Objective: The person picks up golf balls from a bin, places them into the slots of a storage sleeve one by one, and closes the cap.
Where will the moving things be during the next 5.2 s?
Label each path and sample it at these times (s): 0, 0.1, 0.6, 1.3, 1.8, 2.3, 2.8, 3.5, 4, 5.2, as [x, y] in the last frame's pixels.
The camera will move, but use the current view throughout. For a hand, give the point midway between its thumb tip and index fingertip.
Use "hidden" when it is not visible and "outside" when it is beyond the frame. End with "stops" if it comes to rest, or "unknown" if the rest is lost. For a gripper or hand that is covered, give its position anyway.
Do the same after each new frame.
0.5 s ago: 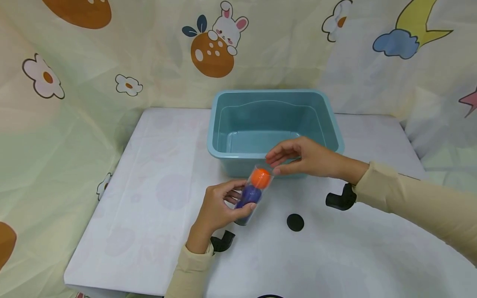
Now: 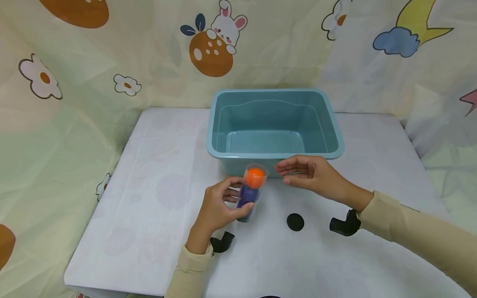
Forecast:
orange golf ball: [255, 178] [254, 178] [249, 185] [249, 192] [251, 193] stops
round black cap: [295, 222] [295, 222] [295, 222] [295, 222] [295, 222] [296, 220] [294, 215] [289, 196] [275, 186] [254, 186]
left hand: [251, 195] [250, 195] [253, 197] [256, 198] [256, 201] [257, 201] [257, 201] [256, 202] stops
right hand: [283, 176] [286, 181] [293, 202] [293, 215] [293, 225] [294, 225] [293, 219] [288, 200] [275, 190] [253, 192]

